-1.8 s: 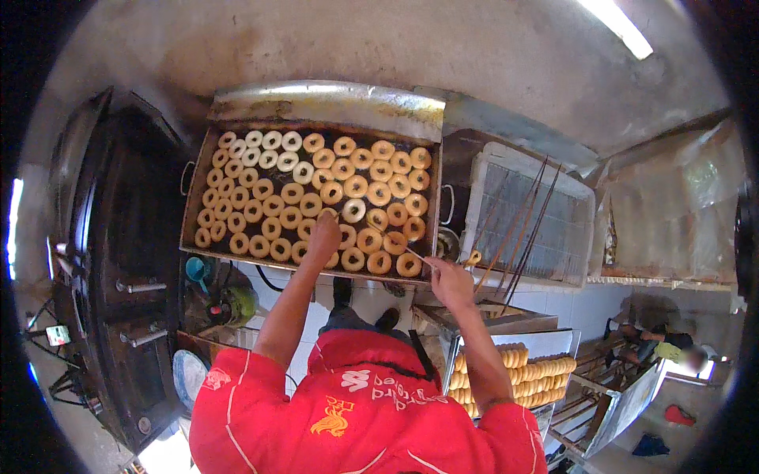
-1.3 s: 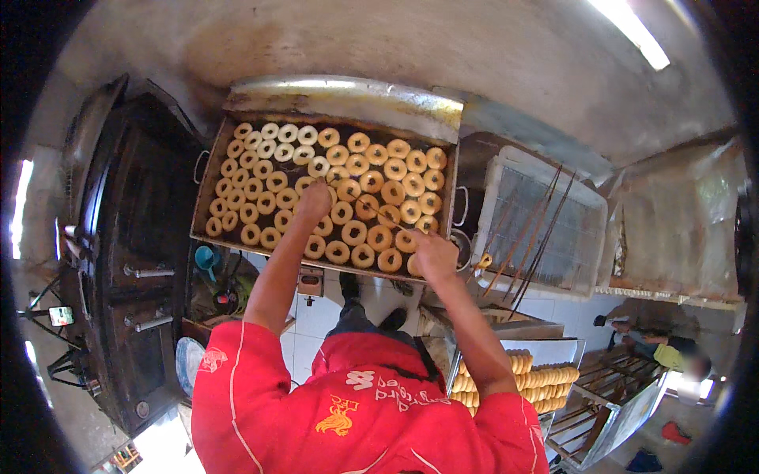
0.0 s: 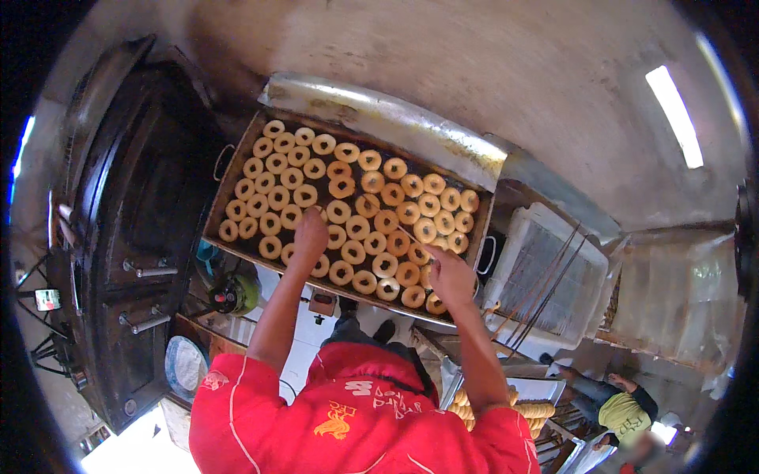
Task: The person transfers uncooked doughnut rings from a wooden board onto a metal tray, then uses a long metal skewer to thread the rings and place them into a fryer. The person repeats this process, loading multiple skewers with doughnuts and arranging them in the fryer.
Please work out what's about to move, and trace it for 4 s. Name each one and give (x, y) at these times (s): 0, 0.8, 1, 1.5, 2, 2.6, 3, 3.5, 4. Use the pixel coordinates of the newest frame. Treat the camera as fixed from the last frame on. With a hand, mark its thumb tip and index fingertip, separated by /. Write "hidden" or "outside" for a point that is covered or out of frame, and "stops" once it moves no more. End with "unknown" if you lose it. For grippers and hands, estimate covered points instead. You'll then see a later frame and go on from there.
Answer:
short wooden turning stick: (414, 238) (456, 331) (450, 326) (433, 322) (419, 278) (411, 294) (423, 319) (362, 197) (339, 178)
short wooden turning stick: (324, 205) hidden hidden hidden (360, 243) (343, 251) (324, 208) (304, 154) (291, 135)
left hand: (321, 221)/(317, 214) (363, 291)/(361, 285) (360, 287)/(359, 283) (366, 263)/(362, 256) (350, 247)/(347, 244) (339, 261)/(337, 256) (336, 277)/(334, 272) (298, 167)/(295, 164) (285, 144)/(283, 141)
right hand: (437, 264)/(429, 249) (480, 348)/(473, 338) (471, 345)/(465, 332) (459, 342)/(454, 327) (454, 316)/(449, 302) (448, 324)/(441, 312) (458, 336)/(450, 326) (393, 244)/(387, 227) (358, 204)/(354, 187)

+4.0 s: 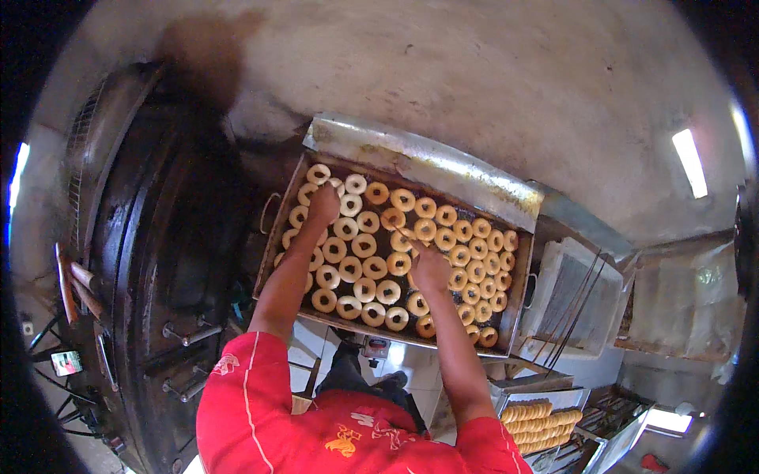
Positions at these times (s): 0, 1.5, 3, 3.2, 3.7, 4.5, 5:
short wooden turning stick: (401, 233) (448, 327) (422, 298) (413, 307) (449, 342) (383, 237) (380, 270)
short wooden turning stick: (338, 184) (363, 286) hidden hidden hidden (326, 191) (306, 224)
left hand: (332, 194)/(329, 189) (361, 299)/(360, 290) (323, 281)/(317, 274) (334, 290)/(329, 280) (353, 316)/(350, 310) (323, 199)/(317, 195) (304, 236)/(300, 230)
right hand: (423, 259)/(416, 242) (471, 352)/(466, 338) (444, 315)/(435, 303) (447, 328)/(439, 317) (472, 354)/(465, 344) (404, 260)/(399, 246) (405, 297)/(398, 283)

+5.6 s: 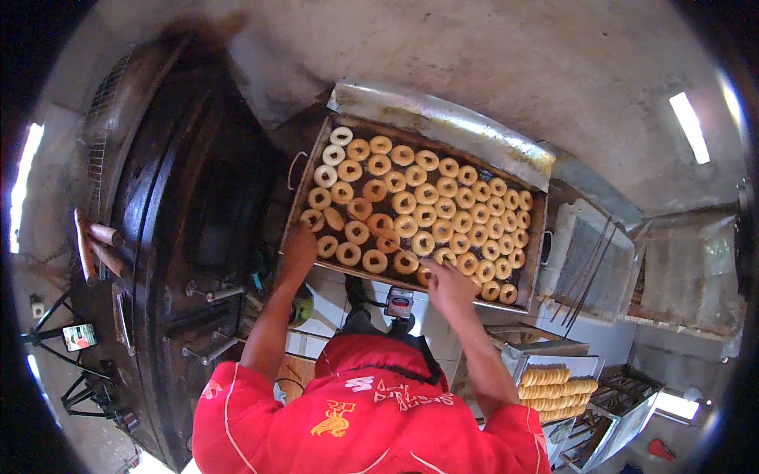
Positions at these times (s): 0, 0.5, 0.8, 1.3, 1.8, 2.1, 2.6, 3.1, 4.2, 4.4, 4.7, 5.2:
short wooden turning stick: (406, 255) (437, 287) (431, 285) (389, 273) (396, 164) (392, 189) (378, 212) (369, 247) (382, 232) (427, 251) (440, 257) (360, 373)
short wooden turning stick: hidden hidden hidden hidden hidden hidden (314, 170) (301, 206) (365, 234) (382, 241) (369, 247) (273, 378)
left hand: (311, 236)/(306, 231) (339, 257)/(336, 250) (343, 259)/(338, 253) (309, 244)/(304, 239) (311, 190)/(306, 183) (307, 171)/(304, 163) (304, 189)/(305, 183) (295, 224)/(292, 218) (301, 223)/(297, 215) (372, 254)/(371, 247) (365, 262)/(362, 256) (281, 387)/(281, 379)
right hand: (436, 280)/(428, 265) (467, 307)/(460, 294) (471, 310)/(464, 301) (426, 288)/(418, 281) (414, 190)/(410, 175) (412, 213)/(406, 196) (408, 234)/(400, 222) (412, 268)/(404, 256) (423, 262)/(417, 249) (466, 282)/(460, 270) (460, 278)/(455, 265) (351, 371)/(348, 366)

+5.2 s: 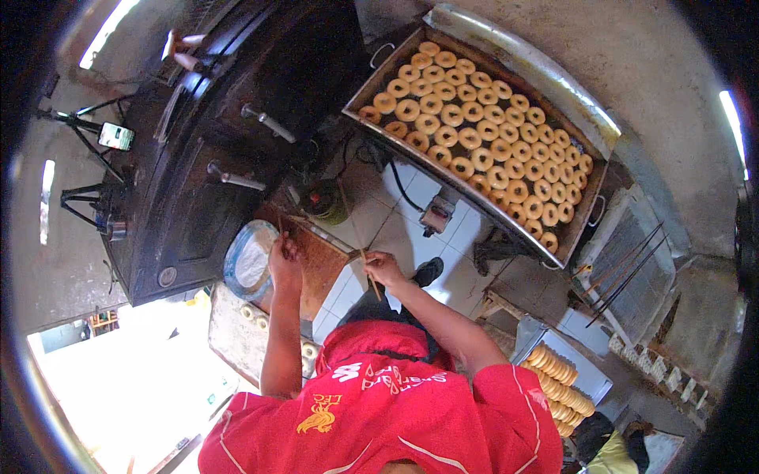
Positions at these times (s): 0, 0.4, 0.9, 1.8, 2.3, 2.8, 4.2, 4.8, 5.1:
short wooden turning stick: (281, 231) (271, 272) (323, 289) (494, 216) (546, 213) (548, 221) (568, 171) (557, 179) (553, 149)
long metal skewer: hidden hidden hidden (600, 288) (584, 311) (564, 308) (549, 263) (553, 256) (555, 242)
row of skewered fried doughnuts: hidden hidden hidden hidden hidden (564, 233) (565, 201) (562, 209) (561, 196)
left hand: (285, 243)/(289, 236) (283, 294)/(281, 281) (319, 259)/(324, 255) (477, 226)/(477, 231) (540, 207)/(536, 203) (546, 214)/(543, 211) (562, 163)/(560, 162) (552, 168)/(550, 166) (551, 142)/(548, 139)
right hand: (363, 269)/(362, 263) (317, 293)/(321, 294) (455, 285)/(457, 281) (569, 320)/(579, 313) (584, 391)/(590, 372) (562, 386)/(566, 370) (531, 330)/(538, 321) (542, 320)/(548, 309) (546, 306)/(551, 295)

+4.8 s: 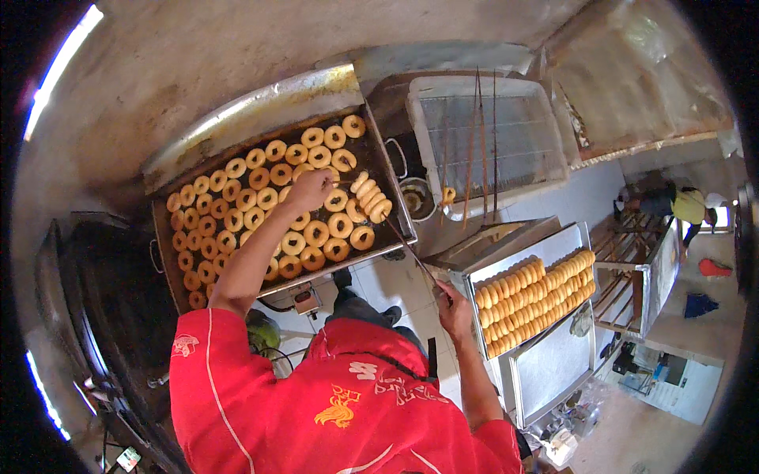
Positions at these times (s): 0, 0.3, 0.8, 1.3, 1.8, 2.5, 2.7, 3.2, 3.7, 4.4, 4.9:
short wooden turning stick: (342, 181) (316, 159) (313, 137) (320, 197) (320, 176) (287, 148) (275, 149) (308, 200) (299, 175) (286, 185) (277, 176)
long metal skewer: (403, 242) (393, 230) (380, 205) (397, 239) (388, 229) (376, 213) (363, 198) (402, 232) (378, 215) (373, 216) (361, 209)
row of skewered fried doughnuts: (371, 198) (358, 191) (350, 168) (364, 213) (358, 200) (345, 187) (330, 170) (371, 218) (350, 198) (354, 205) (336, 197)
left hand: (327, 181)/(325, 178) (308, 156)/(304, 157) (302, 135)/(299, 135) (305, 195)/(303, 192) (309, 177)/(308, 178) (279, 153)/(275, 154) (264, 150)/(263, 150) (292, 199)/(291, 198) (292, 178)/(289, 179) (272, 192)/(271, 191) (266, 183)/(265, 181)
right hand: (446, 297)/(443, 283) (437, 287)/(433, 273) (421, 265)/(418, 252) (452, 287)/(450, 275) (436, 276)/(433, 264) (424, 257)/(421, 243) (421, 247)/(420, 237) (457, 259)/(458, 248) (432, 255)/(432, 248) (432, 247)/(435, 244) (424, 246)/(425, 240)

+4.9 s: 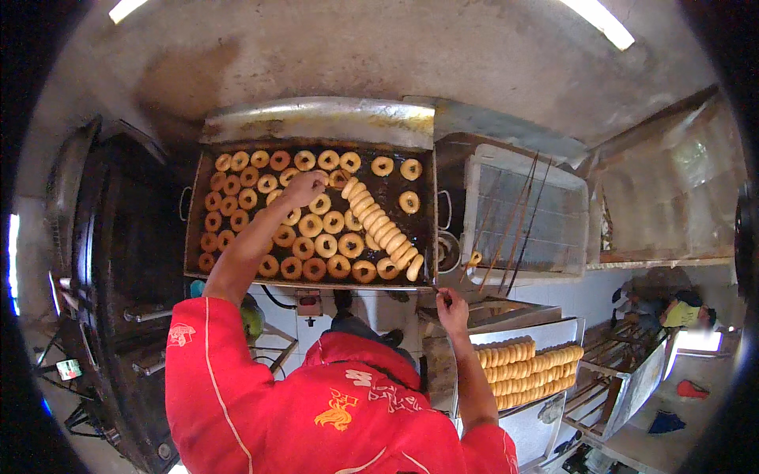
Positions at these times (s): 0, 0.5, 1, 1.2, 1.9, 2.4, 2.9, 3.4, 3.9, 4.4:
short wooden turning stick: (336, 184) (324, 173) (300, 179) (299, 168) (255, 226) (216, 289) (204, 278) (329, 231) (349, 245) (388, 247)
long metal skewer: (398, 245) (395, 236) (378, 235) (370, 220) (342, 194) (330, 205) (307, 207) (499, 207) (566, 237) (564, 241)
long metal skewer: (529, 228) (529, 228) (529, 228) (529, 228) (529, 228) (529, 228) (529, 228) (529, 228) (529, 228) (547, 238)
row of skewered fried doughnuts: (381, 225) (382, 220) (363, 225) (357, 208) (331, 184) (323, 199) (300, 198) (500, 198) (566, 232) (566, 232)
left hand: (324, 186)/(323, 184) (312, 175)/(309, 176) (289, 177)/(285, 181) (290, 169)/(288, 169) (229, 139)/(229, 134) (203, 289)/(204, 285) (200, 295)/(205, 291) (314, 241)/(318, 241) (343, 255)/(341, 251) (373, 256)/(371, 252)
right hand: (441, 298)/(444, 293) (440, 289)/(441, 283) (428, 278)/(430, 274) (420, 268)/(422, 265) (398, 249)/(401, 249) (379, 246)/(387, 249) (355, 261)/(359, 263) (488, 268)/(486, 272) (547, 275)/(549, 277) (519, 272)/(526, 266)

